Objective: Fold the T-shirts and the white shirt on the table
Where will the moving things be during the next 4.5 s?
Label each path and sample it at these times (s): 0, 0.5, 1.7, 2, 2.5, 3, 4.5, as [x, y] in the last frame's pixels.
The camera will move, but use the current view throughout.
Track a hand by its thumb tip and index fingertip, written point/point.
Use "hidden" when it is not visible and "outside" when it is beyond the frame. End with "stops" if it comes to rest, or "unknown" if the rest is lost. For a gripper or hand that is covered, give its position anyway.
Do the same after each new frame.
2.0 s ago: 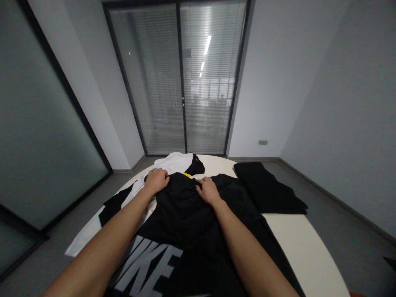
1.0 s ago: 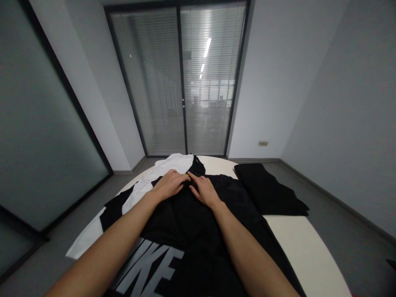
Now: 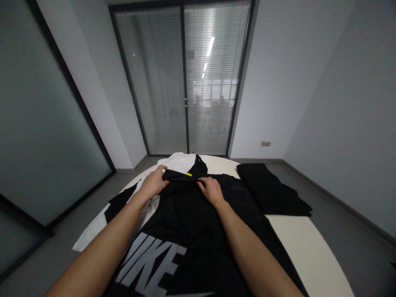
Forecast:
left hand: [167, 182]/[167, 169] [152, 165]/[150, 164] [163, 191]/[166, 186] [164, 195]/[164, 188] [165, 194]/[165, 192] [163, 196]/[166, 193] [180, 206]/[182, 195]
right hand: [198, 182]/[197, 180] [196, 187]/[196, 172] [193, 189]/[189, 188] [195, 189]/[192, 187] [194, 190]/[193, 190] [184, 177]/[188, 170] [222, 201]/[226, 190]

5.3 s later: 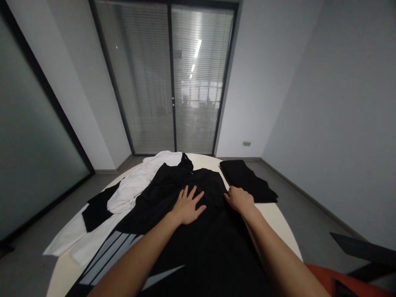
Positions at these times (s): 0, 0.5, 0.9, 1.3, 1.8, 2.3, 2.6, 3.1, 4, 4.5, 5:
black Nike T-shirt: [181, 233] [182, 233] [181, 231] [179, 230] [178, 230] [177, 231] [177, 232] [178, 230] [187, 223] [186, 215] [184, 217]
left hand: [205, 206]/[203, 192] [214, 214]/[212, 197] [210, 211]/[209, 196] [205, 208]/[206, 196] [200, 196]/[202, 187] [202, 200]/[203, 188] [199, 199]/[201, 186] [206, 199]/[206, 191] [172, 169]/[173, 165] [170, 169]/[171, 158] [202, 204]/[199, 192]
right hand: [226, 194]/[230, 194] [227, 195]/[229, 198] [218, 191]/[219, 185] [207, 193]/[209, 184] [203, 205]/[203, 199] [214, 195]/[216, 196] [212, 196]/[217, 200] [214, 194]/[219, 198] [219, 188]/[222, 189] [207, 201]/[208, 190] [216, 209]/[220, 204]

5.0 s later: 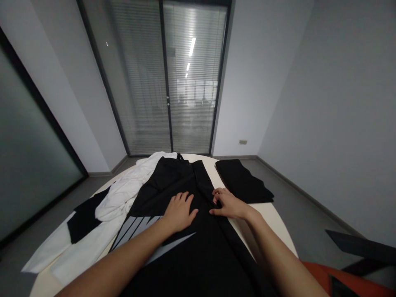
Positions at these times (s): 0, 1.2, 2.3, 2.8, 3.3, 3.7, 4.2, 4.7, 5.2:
black Nike T-shirt: [178, 223] [171, 224] [173, 224] [174, 225] [172, 225] [174, 225] [185, 232] [190, 235] [189, 232]
left hand: [196, 208]/[193, 195] [199, 224]/[203, 214] outside unknown
right hand: [211, 213]/[216, 207] [201, 226]/[204, 231] [206, 201]/[202, 197] [200, 200]/[191, 197] [194, 200]/[191, 192] [196, 201]/[194, 193] [209, 198]/[206, 189] [209, 196]/[208, 190] [205, 192]/[207, 190]

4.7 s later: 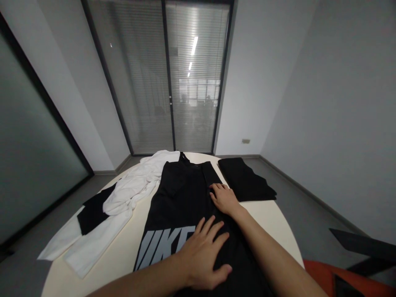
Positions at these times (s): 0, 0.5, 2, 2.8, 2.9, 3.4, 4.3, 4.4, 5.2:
black Nike T-shirt: [193, 229] [192, 227] [190, 224] [199, 221] [200, 221] [203, 222] [198, 220] stops
left hand: [232, 276]/[231, 237] [169, 195]/[169, 190] [160, 190]/[162, 188] [173, 199]/[181, 194] [176, 202]/[183, 196] [192, 226]/[194, 206] [170, 216]/[182, 206] [170, 215]/[180, 207] [178, 224]/[184, 228]
right hand: [211, 192]/[210, 188] [207, 189]/[209, 187] [170, 176]/[170, 179] [185, 174]/[183, 174] [187, 174]/[184, 172] [187, 186]/[190, 173] [196, 192]/[197, 183] [196, 191]/[197, 182] [194, 190]/[189, 187]

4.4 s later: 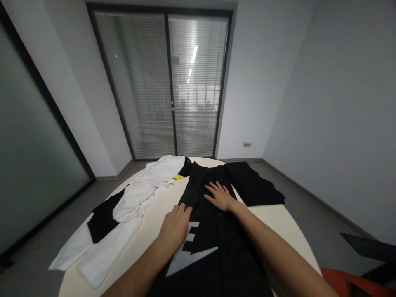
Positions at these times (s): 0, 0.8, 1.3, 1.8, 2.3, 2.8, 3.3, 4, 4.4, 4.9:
black Nike T-shirt: [209, 226] [209, 228] [211, 229] [212, 229] [213, 229] [219, 243] [219, 242] [219, 241] [216, 240] [214, 233]
left hand: [182, 221]/[191, 212] [191, 231]/[197, 234] [200, 235]/[207, 236] [209, 245]/[220, 233] [210, 266]/[224, 234] [215, 263]/[222, 226] [213, 253]/[219, 220] [211, 239]/[212, 212] [213, 244]/[214, 216] [210, 228]/[210, 216]
right hand: [205, 196]/[205, 187] [203, 195]/[198, 192] [204, 191]/[199, 188] [204, 194]/[202, 188] [212, 193]/[209, 187] [208, 191]/[209, 191] [204, 192]/[204, 188] [207, 188]/[206, 187] [209, 194]/[209, 184] [202, 192]/[206, 181]

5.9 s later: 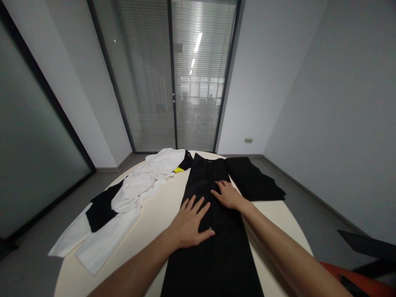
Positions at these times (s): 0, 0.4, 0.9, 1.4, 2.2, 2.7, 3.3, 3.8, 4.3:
black Nike T-shirt: [210, 214] [213, 211] [214, 212] [214, 212] [214, 209] [213, 202] [212, 199] [213, 198] [215, 203]
left hand: [214, 234]/[211, 204] [209, 238]/[212, 213] [208, 242]/[218, 226] [214, 252]/[215, 251] [228, 288]/[228, 281] [220, 253]/[220, 252] [218, 229]/[217, 231] [202, 219]/[199, 222] [201, 209]/[201, 214]
right hand: [211, 190]/[215, 182] [215, 190]/[214, 183] [216, 205]/[212, 196] [216, 206]/[212, 202] [216, 202]/[211, 196] [217, 224]/[220, 220] [222, 239]/[219, 231] [224, 212]/[223, 212] [223, 206]/[221, 206]

